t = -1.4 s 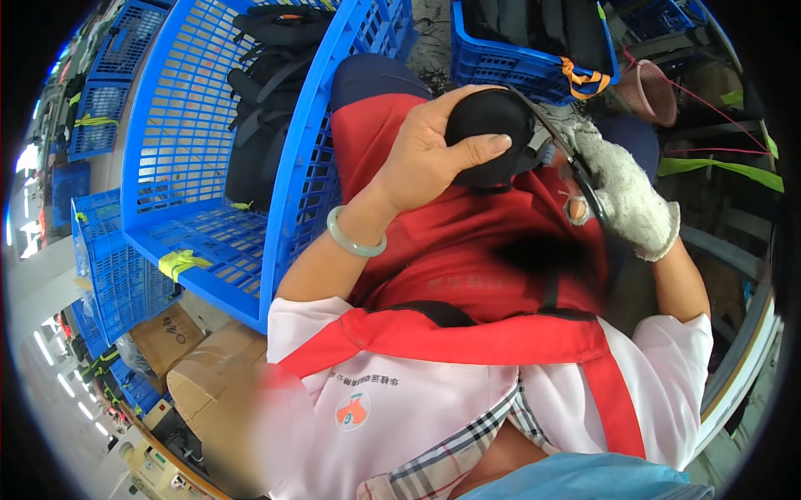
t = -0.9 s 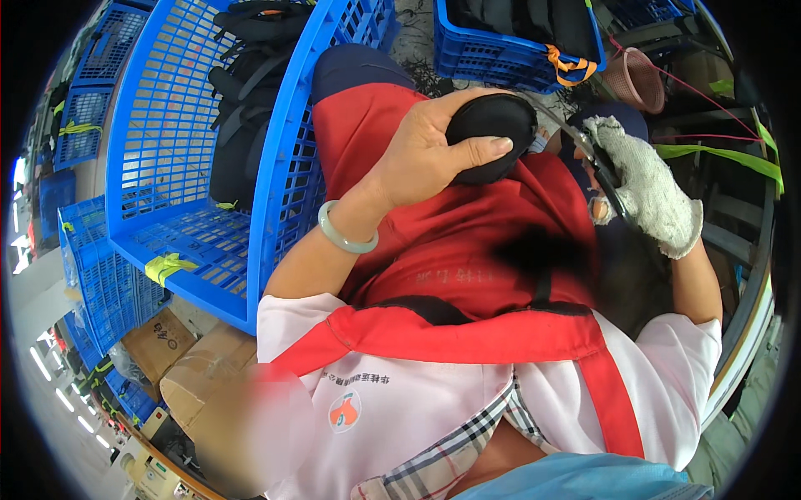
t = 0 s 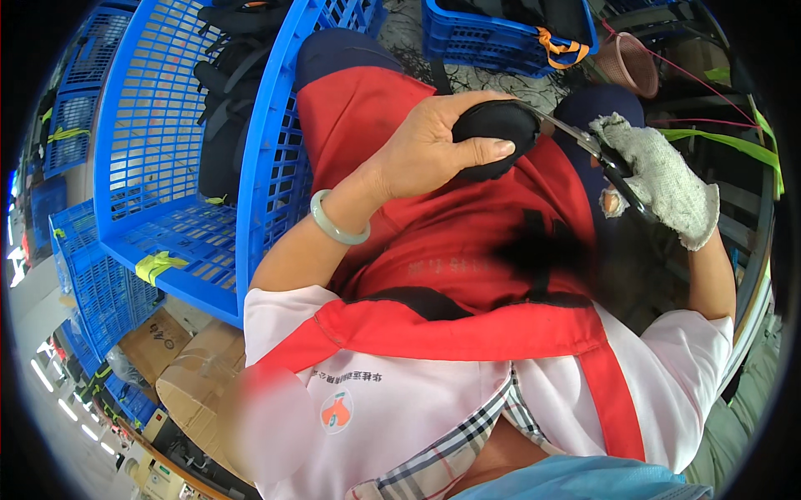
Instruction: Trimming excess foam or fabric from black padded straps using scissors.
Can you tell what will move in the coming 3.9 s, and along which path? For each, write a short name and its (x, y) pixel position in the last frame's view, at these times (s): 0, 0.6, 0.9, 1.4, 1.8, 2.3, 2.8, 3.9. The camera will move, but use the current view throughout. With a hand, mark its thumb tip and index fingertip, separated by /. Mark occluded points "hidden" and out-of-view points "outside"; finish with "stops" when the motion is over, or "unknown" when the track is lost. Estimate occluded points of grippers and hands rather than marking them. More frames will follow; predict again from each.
black padded strap: (496, 131) (524, 153) (538, 163) (545, 174) (548, 154) (554, 26) (470, 47) (503, 86)
black-handled scissors: (601, 152) (618, 158) (621, 163) (624, 158) (595, 120) (723, 124) (565, 116) (560, 148)
left hand: (511, 151)/(522, 114) (531, 176)/(545, 146) (542, 186)/(558, 164) (547, 192)/(558, 174) (556, 178)/(561, 127) (543, 175)/(549, 145) (499, 69)/(494, 32) (512, 52)/(519, 45)
right hand: (598, 216)/(593, 139) (626, 198)/(624, 134) (633, 191)/(630, 138) (639, 193)/(632, 125) (579, 150)/(574, 101) (687, 83)/(670, 58) (543, 156)/(562, 105) (530, 171)/(544, 124)

